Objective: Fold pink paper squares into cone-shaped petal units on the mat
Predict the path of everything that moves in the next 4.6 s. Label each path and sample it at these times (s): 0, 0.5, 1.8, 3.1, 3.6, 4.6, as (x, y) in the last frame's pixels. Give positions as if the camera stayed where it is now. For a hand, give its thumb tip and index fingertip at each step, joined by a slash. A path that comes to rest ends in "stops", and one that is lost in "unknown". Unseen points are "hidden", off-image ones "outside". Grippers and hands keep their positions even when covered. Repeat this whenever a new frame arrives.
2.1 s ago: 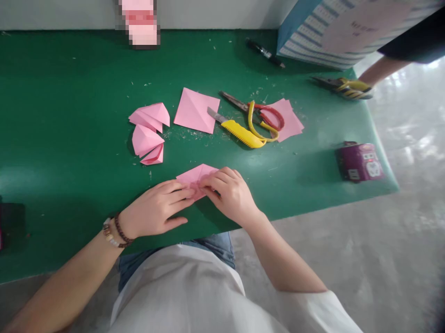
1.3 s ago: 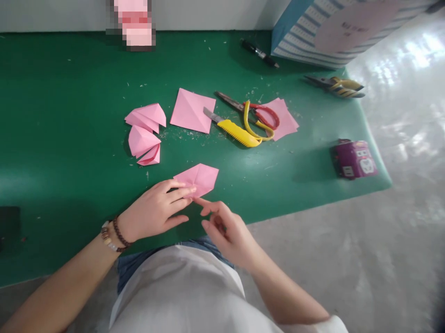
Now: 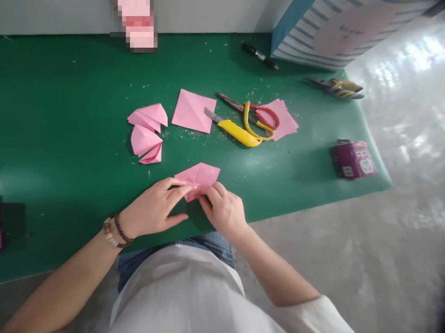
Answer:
left hand: (185, 213)/(196, 188) (186, 213)/(195, 188) (186, 212)/(192, 200) (186, 214)/(196, 199) stops
right hand: (201, 192)/(199, 195) (196, 195)/(193, 199) (220, 186)/(209, 182) (200, 187)/(195, 190) (198, 187)/(194, 188) (204, 186)/(196, 185)

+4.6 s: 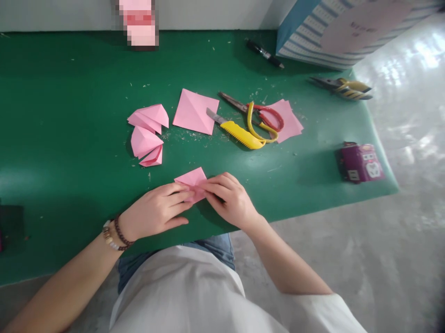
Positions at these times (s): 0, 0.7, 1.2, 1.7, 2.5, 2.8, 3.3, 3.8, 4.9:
left hand: (188, 219)/(199, 204) (188, 219)/(194, 206) (189, 221)/(196, 198) (188, 218)/(197, 194) (188, 219)/(196, 205) stops
right hand: (206, 190)/(198, 188) (215, 188)/(209, 188) (203, 198)/(198, 199) (191, 203)/(191, 208) (210, 220)/(201, 210) (226, 212)/(224, 209) (228, 206)/(225, 205) (210, 187)/(211, 189) (203, 200)/(198, 200)

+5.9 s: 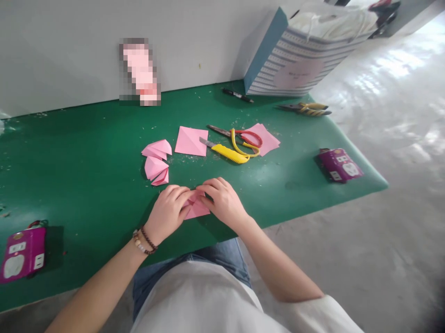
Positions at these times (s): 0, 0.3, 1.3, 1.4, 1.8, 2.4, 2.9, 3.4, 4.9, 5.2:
pink origami paper: (197, 204) (197, 201) (185, 192) (186, 195) (189, 195) (189, 197) (192, 197) (186, 192) (196, 200) (195, 199)
left hand: (190, 202)/(196, 193) (191, 195)/(192, 197) (171, 186)/(171, 182) (177, 190)/(173, 182) (181, 194)/(178, 180) (183, 194)/(181, 184) (187, 205)/(184, 174) (185, 197)/(180, 175) (185, 205)/(191, 184) (186, 203)/(192, 183)
right hand: (201, 195)/(197, 191) (207, 194)/(201, 186) (200, 189)/(196, 172) (204, 188)/(198, 172) (204, 184)/(200, 174) (200, 187)/(196, 181) (202, 184)/(201, 180) (195, 195)/(185, 191) (197, 191)/(201, 191) (196, 191)/(197, 188)

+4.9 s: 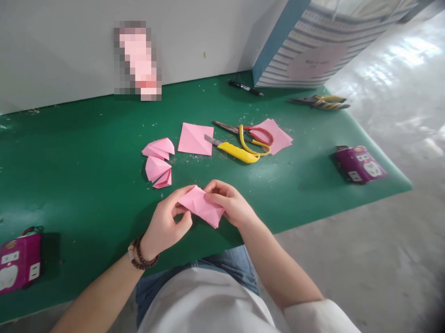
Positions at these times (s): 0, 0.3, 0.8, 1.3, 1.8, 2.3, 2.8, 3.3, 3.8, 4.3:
left hand: (190, 211)/(196, 188) (191, 208)/(197, 187) (189, 200)/(192, 189) (188, 203)/(192, 191) (183, 203)/(190, 193) (182, 203)/(190, 193) (188, 202)/(190, 192) (194, 204)/(195, 193) (197, 210)/(200, 207) (185, 204)/(184, 196)
right hand: (203, 196)/(207, 195) (202, 196)/(203, 191) (202, 207)/(200, 189) (208, 202)/(200, 202) (210, 203)/(202, 200) (206, 197)/(199, 198) (207, 200)/(196, 192) (203, 199)/(194, 194) (203, 201)/(197, 203) (210, 205)/(207, 202)

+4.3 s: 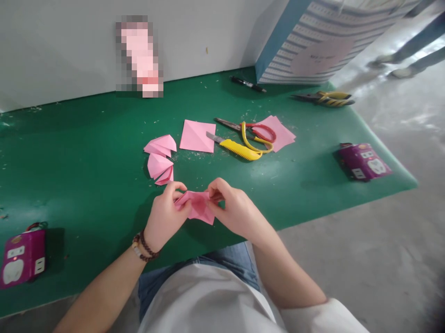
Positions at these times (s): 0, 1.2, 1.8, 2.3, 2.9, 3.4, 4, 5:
pink origami paper: (198, 205) (196, 206) (195, 207) (197, 214) (193, 213) (193, 210) (193, 209) (190, 206)
left hand: (187, 201)/(186, 193) (187, 202)/(186, 194) (186, 204)/(188, 195) (191, 202)/(193, 202) (189, 199)/(192, 196) (192, 198)/(192, 195) (194, 198)/(193, 193) (192, 196)/(189, 197)
right hand: (213, 202)/(209, 199) (204, 198)/(201, 198) (203, 201)/(194, 195) (202, 201)/(196, 199) (199, 199)/(190, 194) (201, 196)/(197, 195) (206, 195)/(196, 199) (197, 195)/(196, 197)

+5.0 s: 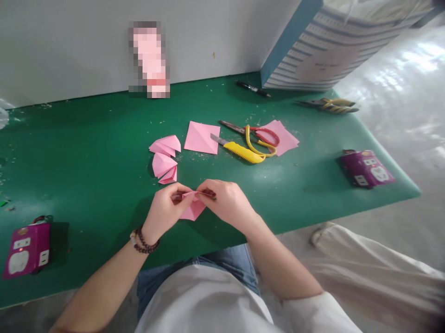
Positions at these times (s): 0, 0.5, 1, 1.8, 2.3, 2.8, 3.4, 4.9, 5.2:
pink origami paper: (193, 205) (195, 199) (197, 195) (192, 195) (193, 197) (190, 197) (195, 196) (188, 197) (183, 197)
left hand: (195, 195)/(192, 196) (194, 193)/(194, 191) (191, 193)/(189, 185) (191, 194)/(190, 182) (191, 193)/(193, 191) (190, 197)/(194, 188) (194, 201)/(193, 185) (184, 196)/(189, 193) (183, 193)/(185, 193)
right hand: (200, 195)/(199, 196) (204, 193)/(202, 194) (198, 191)/(205, 192) (197, 193)/(205, 193) (201, 192)/(198, 190) (197, 196)/(191, 196) (200, 194)/(193, 185) (194, 198)/(191, 187) (195, 201)/(187, 191)

